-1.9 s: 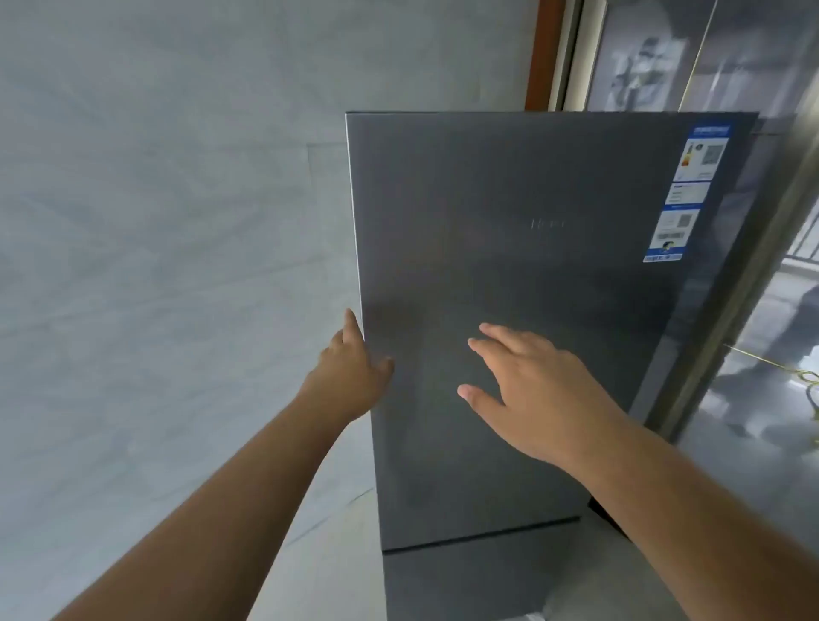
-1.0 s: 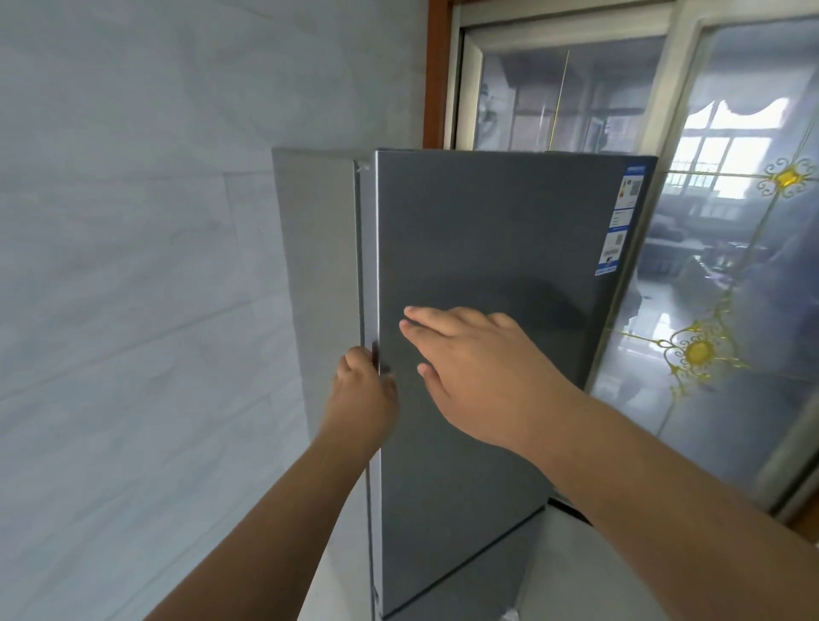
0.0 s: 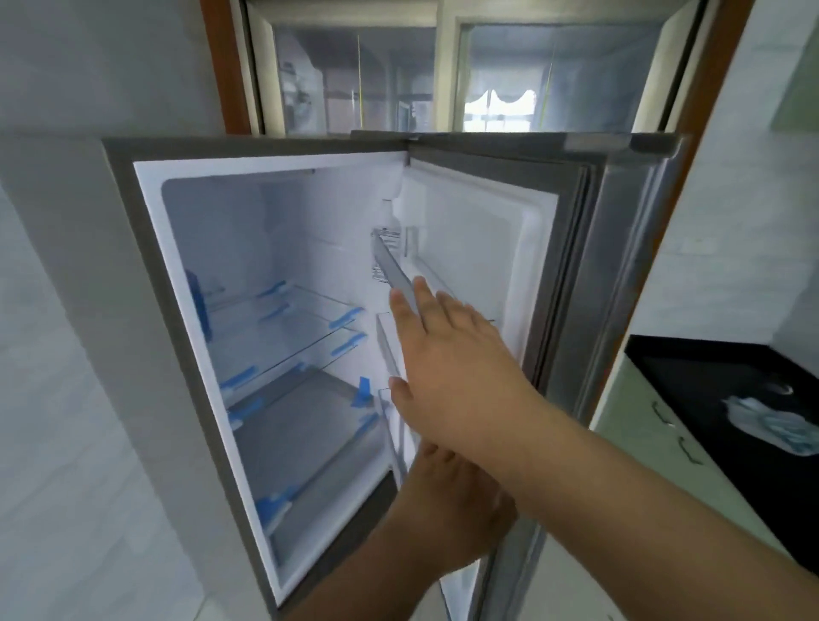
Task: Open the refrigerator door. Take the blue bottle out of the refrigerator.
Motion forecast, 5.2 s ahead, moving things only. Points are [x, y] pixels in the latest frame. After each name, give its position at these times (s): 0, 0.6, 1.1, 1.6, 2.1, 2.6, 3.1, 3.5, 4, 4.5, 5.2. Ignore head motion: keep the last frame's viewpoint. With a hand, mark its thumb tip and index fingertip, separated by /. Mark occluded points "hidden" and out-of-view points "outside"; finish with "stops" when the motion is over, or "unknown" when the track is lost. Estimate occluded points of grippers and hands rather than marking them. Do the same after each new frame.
gray upper refrigerator door: [499, 346] [526, 326] [518, 311] [430, 303] stops
blue plastic bottle: [198, 307] [198, 307] [198, 307] [198, 307] [198, 307] [198, 307] [170, 304] [198, 305] [266, 298] [294, 297] [409, 312]
left hand: [502, 486]/[492, 468] [596, 418]/[598, 372] [587, 397]/[585, 358] [528, 328]/[515, 305] [308, 343]/[289, 326] [247, 306]/[193, 308] [213, 283]/[128, 276] [228, 295]/[185, 290] [284, 301]/[260, 266] [299, 289]/[264, 257] [405, 311]/[396, 285]
right hand: [395, 369]/[397, 282] [657, 325]/[628, 266] [643, 303]/[639, 255] [546, 293]/[536, 275] [354, 308]/[346, 296] [275, 319]/[268, 302] [284, 315]/[273, 300] [289, 306]/[281, 291] [287, 314]/[277, 286] [302, 328]/[295, 303] [408, 349]/[414, 323]

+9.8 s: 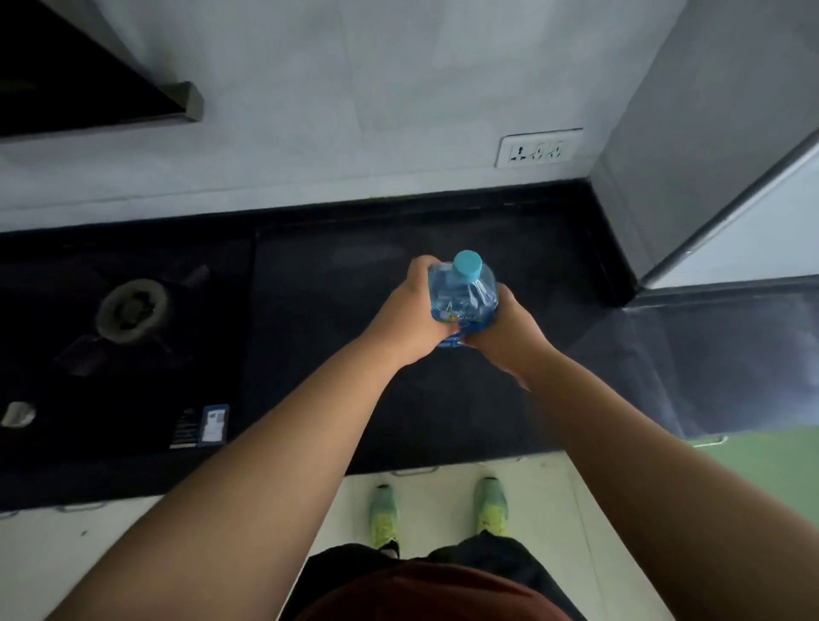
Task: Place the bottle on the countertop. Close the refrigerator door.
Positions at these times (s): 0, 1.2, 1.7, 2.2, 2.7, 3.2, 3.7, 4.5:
blue plastic bottle: [462, 300] [467, 316] [467, 316] hidden hidden hidden hidden hidden
left hand: [462, 327]/[440, 267] [449, 324]/[421, 271] [356, 260]/[355, 256] outside unknown
right hand: [456, 333]/[480, 287] [513, 312]/[502, 312] [444, 223]/[415, 214] outside/[37, 587] outside unknown

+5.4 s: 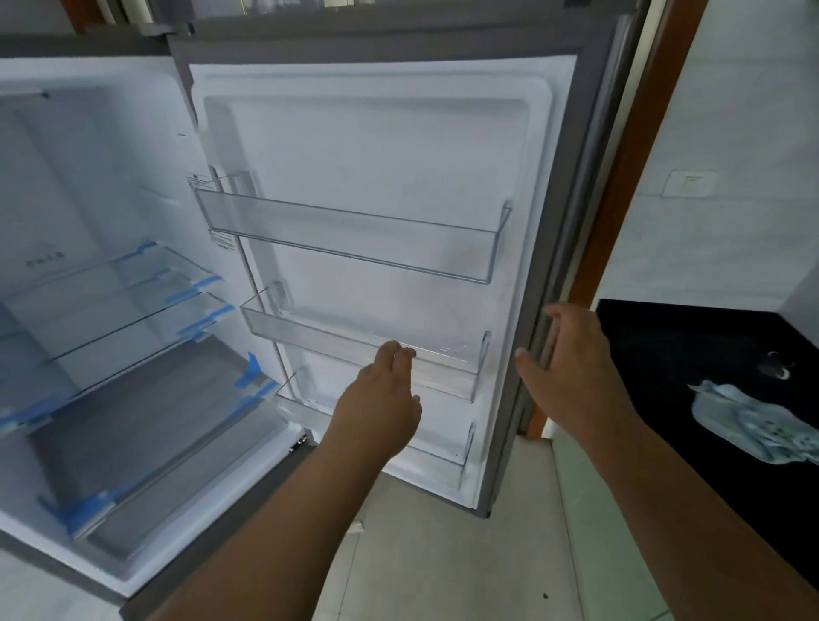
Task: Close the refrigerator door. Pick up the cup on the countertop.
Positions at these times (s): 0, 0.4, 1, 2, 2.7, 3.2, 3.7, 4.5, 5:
gray upper refrigerator door: [390, 275] [386, 305] [304, 348] [38, 320] outside outside outside outside hidden
left hand: [414, 396]/[405, 352] [345, 427]/[358, 383] [320, 527]/[282, 500] outside outside outside outside outside/[441, 601] outside
right hand: [517, 352]/[544, 308] [486, 352]/[541, 285] [307, 505]/[364, 389] outside outside outside outside outside unknown

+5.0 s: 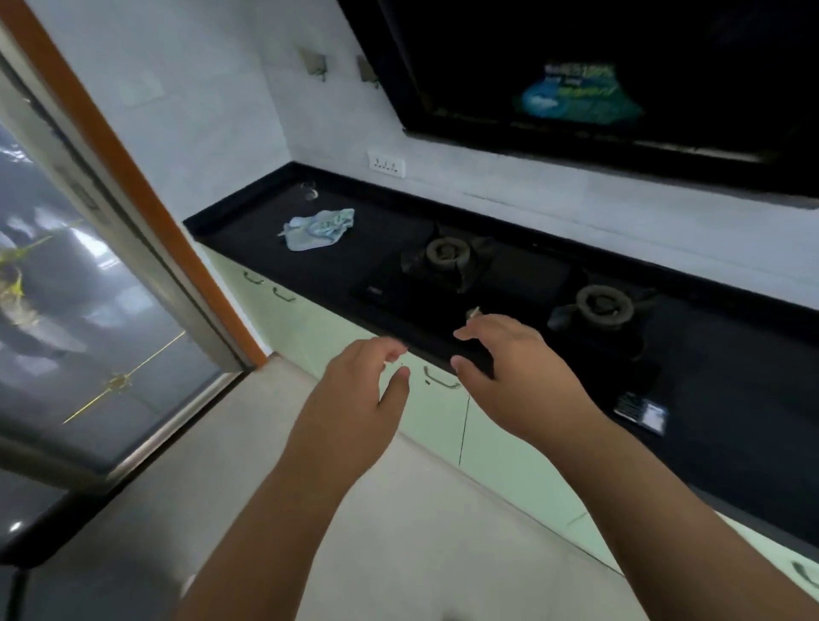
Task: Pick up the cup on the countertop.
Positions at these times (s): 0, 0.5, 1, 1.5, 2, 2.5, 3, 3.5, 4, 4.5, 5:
small clear glass cup: [308, 191] [308, 191] [308, 191] [308, 191] [308, 191] [308, 191] [308, 191] [308, 191] [308, 191] [309, 180] [278, 158]
left hand: [403, 362]/[404, 338] [509, 343]/[512, 325] [235, 294]/[241, 282] [164, 268]/[172, 266] [198, 200]/[198, 197] [206, 177]/[210, 176] [232, 171]/[239, 169] [276, 182]/[280, 171] [310, 198]/[311, 178] [311, 186]/[313, 173] [276, 162]/[283, 141]
right hand: [456, 356]/[456, 330] [553, 352]/[558, 330] [287, 290]/[298, 270] [220, 256]/[229, 244] [236, 194]/[242, 189] [244, 179]/[248, 181] [258, 183]/[264, 186] [283, 192]/[294, 188] [306, 205]/[316, 200] [306, 196]/[317, 191] [273, 172]/[280, 155]

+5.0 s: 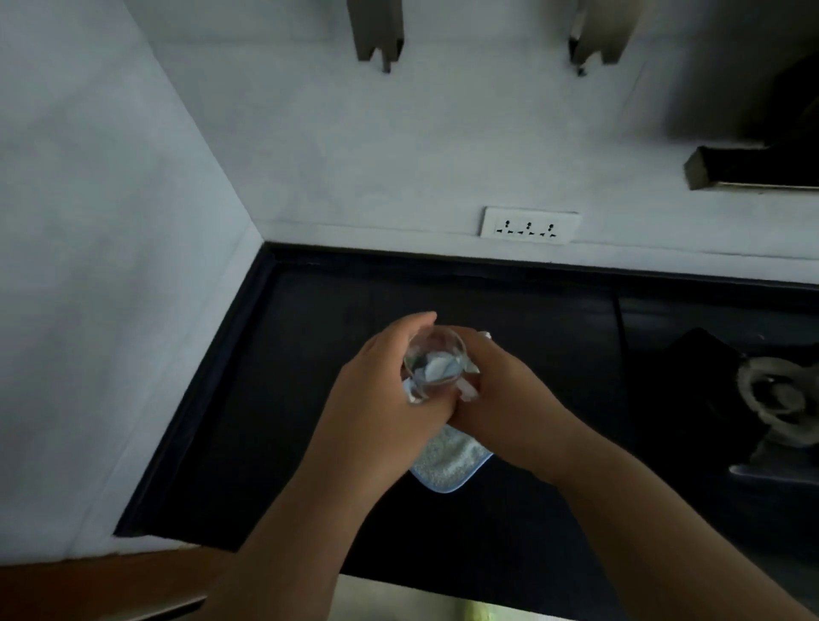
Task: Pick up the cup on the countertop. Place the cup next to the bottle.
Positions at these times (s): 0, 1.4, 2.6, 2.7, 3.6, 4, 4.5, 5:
small clear glass cup: [436, 362] hidden hidden hidden hidden hidden outside outside

